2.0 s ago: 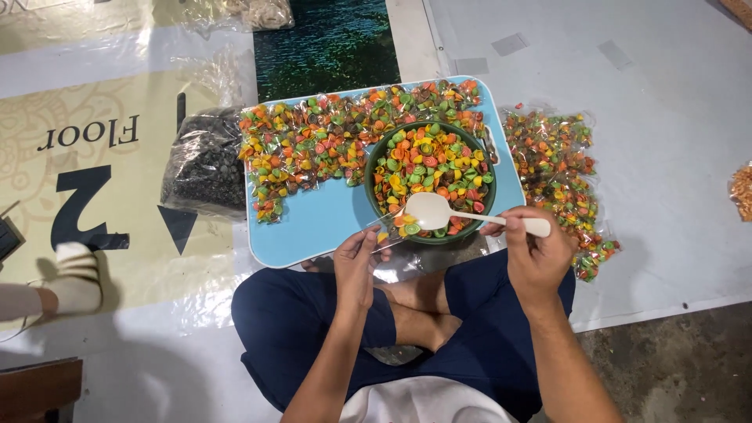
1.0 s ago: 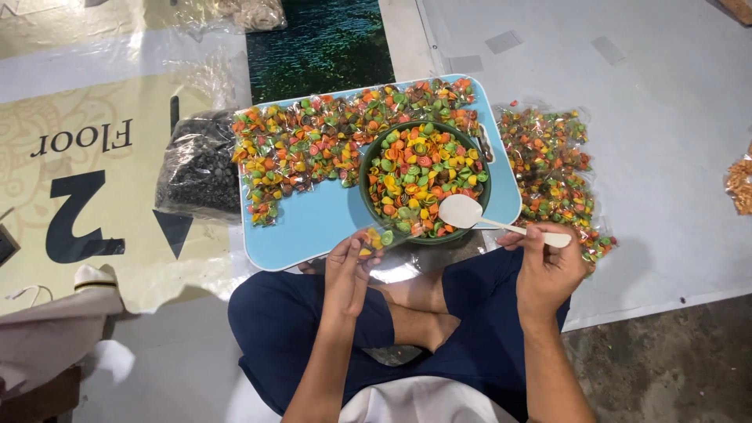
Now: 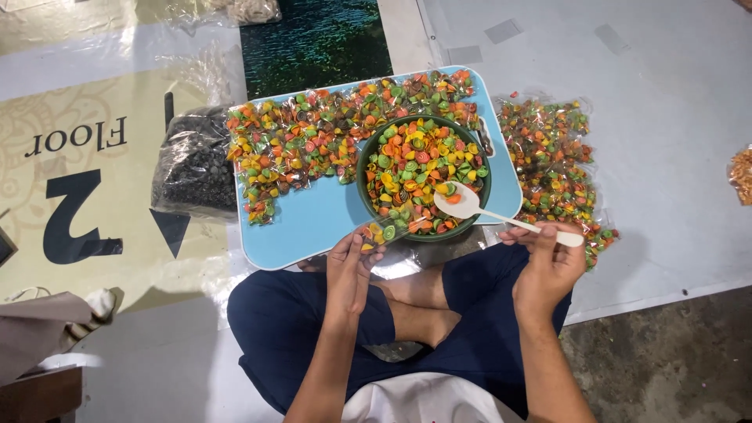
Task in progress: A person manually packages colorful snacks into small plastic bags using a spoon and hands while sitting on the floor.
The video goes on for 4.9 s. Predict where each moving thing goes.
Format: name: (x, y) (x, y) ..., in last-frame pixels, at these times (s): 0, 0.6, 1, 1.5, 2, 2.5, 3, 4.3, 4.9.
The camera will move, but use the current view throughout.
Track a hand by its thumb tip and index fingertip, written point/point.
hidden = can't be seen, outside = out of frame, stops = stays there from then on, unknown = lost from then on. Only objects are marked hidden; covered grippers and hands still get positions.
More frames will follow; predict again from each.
white plastic spoon: (498, 217) (466, 228) (508, 213) (501, 220) (477, 211) (477, 211) (472, 219) (470, 212) (464, 208)
small clear plastic bag of colorful snacks: (385, 231) (389, 230) (371, 223) (374, 228) (375, 226) (375, 228) (380, 230) (374, 238) (377, 244)
left hand: (359, 236)/(367, 226) (366, 235)/(372, 225) (355, 237)/(358, 227) (366, 236)/(363, 220) (367, 239)/(359, 220) (367, 238)/(360, 220) (371, 240)/(366, 222) (363, 241)/(362, 221) (376, 250)/(376, 228)
right hand: (558, 225)/(543, 226) (502, 239)/(499, 237) (570, 232)/(555, 227) (546, 219)/(537, 222) (518, 215)/(511, 218) (527, 215)/(516, 217) (504, 230)/(504, 231) (519, 216)/(505, 213) (474, 265)/(471, 266)

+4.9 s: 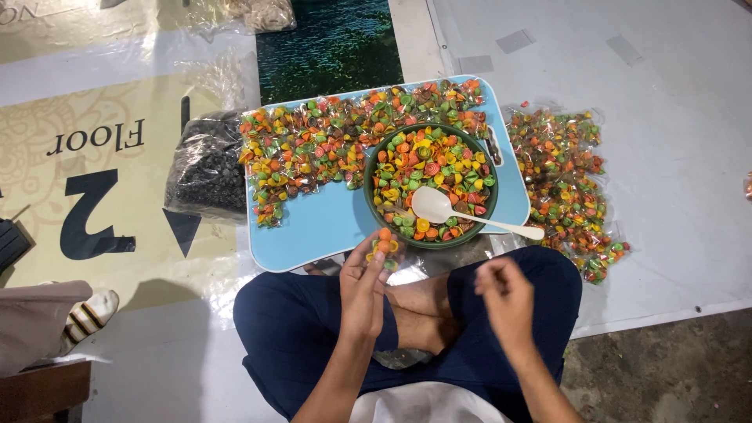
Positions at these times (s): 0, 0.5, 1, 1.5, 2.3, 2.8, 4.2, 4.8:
small clear plastic bag of colorful snacks: (383, 248) (407, 272) (413, 286) (411, 291) (412, 284) (405, 283) (355, 266) (329, 258)
left hand: (382, 254)/(382, 232) (402, 285)/(396, 252) (404, 272)/(407, 265) (396, 276)/(404, 271) (406, 280)/(409, 272) (411, 286)/(409, 268) (352, 276)/(350, 264) (337, 269)/(325, 257)
right hand: (480, 271)/(477, 272) (420, 278)/(418, 273) (427, 275)/(419, 263) (428, 283)/(420, 287) (434, 276)/(427, 269) (412, 288)/(414, 267) (374, 270)/(372, 258) (331, 269)/(340, 244)

